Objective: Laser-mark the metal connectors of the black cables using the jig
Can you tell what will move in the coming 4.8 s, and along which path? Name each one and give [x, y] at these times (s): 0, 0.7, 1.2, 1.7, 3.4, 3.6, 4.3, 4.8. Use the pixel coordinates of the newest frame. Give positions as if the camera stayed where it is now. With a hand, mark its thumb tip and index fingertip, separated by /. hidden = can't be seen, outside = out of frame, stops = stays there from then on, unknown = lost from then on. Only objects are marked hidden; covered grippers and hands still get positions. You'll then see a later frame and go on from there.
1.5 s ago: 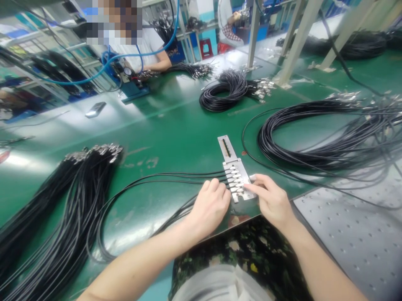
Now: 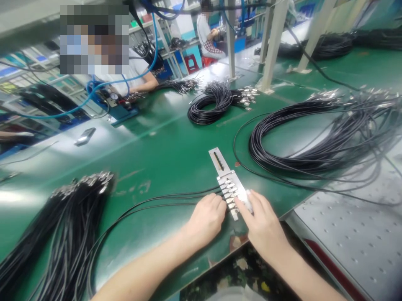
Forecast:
slotted metal jig base: [234, 192] [235, 194] [235, 194] [234, 193] [236, 198] [236, 198] outside outside
metal jig cover plate: [219, 161] [219, 161] [219, 161] [219, 161] [240, 193] [238, 193] outside outside
bunch of black cables with metal connectors: [151, 201] [146, 205] [151, 201] [148, 203] [120, 215] [120, 216] outside outside
left hand: [223, 206]/[222, 213] [223, 207]/[224, 212] [225, 214]/[225, 220] [224, 214]/[225, 220] [233, 187]/[234, 179] [228, 185]/[231, 179] [369, 225]/[371, 225] [377, 227]/[371, 229]

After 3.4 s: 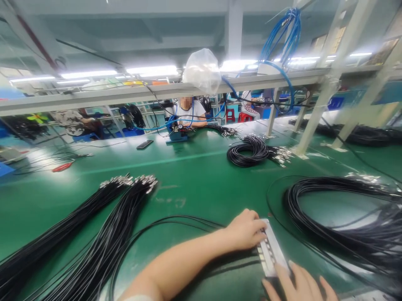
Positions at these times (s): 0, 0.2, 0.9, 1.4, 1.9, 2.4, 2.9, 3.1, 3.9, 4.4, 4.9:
slotted metal jig base: [269, 253] [269, 251] outside outside outside outside outside outside outside outside outside
metal jig cover plate: [271, 248] [270, 248] outside outside outside outside outside outside outside outside outside
bunch of black cables with metal connectors: [173, 220] [174, 221] outside outside hidden hidden hidden hidden hidden hidden hidden
left hand: [266, 238]/[266, 230] [262, 234]/[263, 228] outside outside outside [388, 284]/[381, 284] [338, 245]/[335, 247] outside outside outside outside

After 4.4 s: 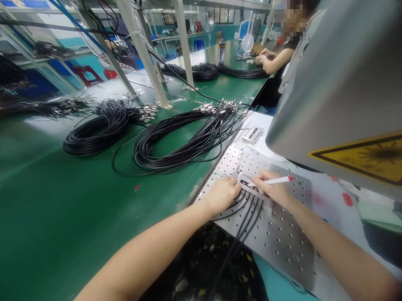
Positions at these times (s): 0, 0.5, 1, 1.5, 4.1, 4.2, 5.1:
bunch of black cables with metal connectors: [239, 237] [239, 237] [239, 237] [239, 237] [239, 237] [239, 237] [192, 218]
white marker pen with red end: [275, 181] [292, 190] [322, 202] [325, 219] stops
left hand: [235, 189]/[234, 192] [235, 189]/[234, 192] [235, 189]/[235, 191] [235, 185]/[235, 184] unknown
right hand: [252, 179]/[261, 187] [269, 186]/[278, 196] [293, 190]/[295, 193] [282, 208]/[284, 197] [347, 238]/[341, 235] [347, 239]/[342, 235] [272, 204]/[273, 187]

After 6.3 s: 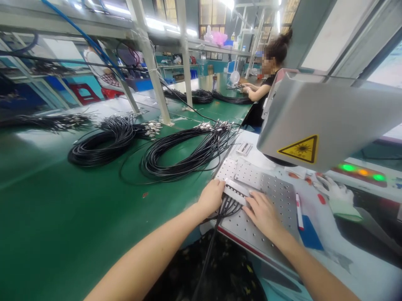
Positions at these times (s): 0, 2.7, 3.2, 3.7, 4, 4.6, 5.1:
slotted metal jig base: [237, 194] [248, 195] [248, 195] [248, 195] [248, 195] [247, 198] [128, 204]
metal jig cover plate: [237, 191] [248, 193] [248, 193] [248, 193] [248, 193] [247, 195] [116, 207]
bunch of black cables with metal connectors: [212, 234] [240, 227] [240, 227] [240, 227] [240, 227] [135, 258] hidden
right hand: [246, 205]/[246, 201] [321, 233]/[311, 220] [319, 231]/[312, 220] [318, 227]/[313, 218] [287, 208]/[286, 196] [257, 207]/[261, 195] [154, 230]/[159, 199]

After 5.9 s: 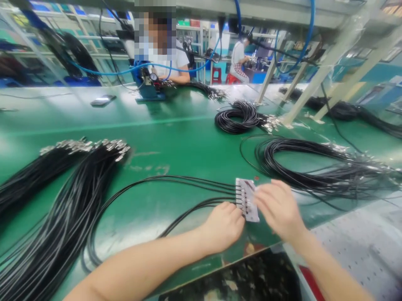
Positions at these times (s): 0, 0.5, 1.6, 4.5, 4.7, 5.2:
metal jig cover plate: [251, 195] [240, 166] [246, 170] stops
bunch of black cables with metal connectors: [157, 179] [156, 178] [180, 220] hidden hidden hidden
left hand: [242, 221]/[237, 225] [242, 222]/[238, 226] [222, 176]/[218, 178] [129, 133]/[135, 123] [180, 165]/[185, 159] [254, 163]/[250, 155]
right hand: [257, 198]/[253, 195] [239, 151]/[235, 152] [244, 220]/[244, 178] [269, 178]/[267, 176] [286, 187]/[281, 186] [290, 192]/[285, 188]

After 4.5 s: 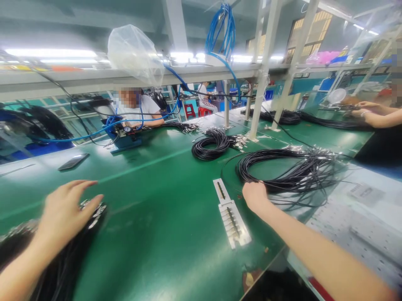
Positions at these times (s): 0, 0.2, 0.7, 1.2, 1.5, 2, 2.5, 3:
bunch of black cables with metal connectors: [267, 201] [273, 203] [265, 199] [250, 191] [251, 191] [256, 198] [319, 239] [249, 234]
left hand: [99, 194]/[105, 182] [157, 210]/[162, 202] [230, 183]/[226, 177] [237, 167]/[233, 164] [244, 160]/[239, 161] [261, 155]/[257, 166] outside [244, 188]/[248, 195]
right hand: [248, 193]/[246, 191] [263, 196]/[260, 197] [268, 200]/[263, 197] [256, 197]/[249, 195] [258, 199]/[249, 194] [267, 217]/[256, 197] [301, 192]/[289, 196] [250, 247]/[235, 244]

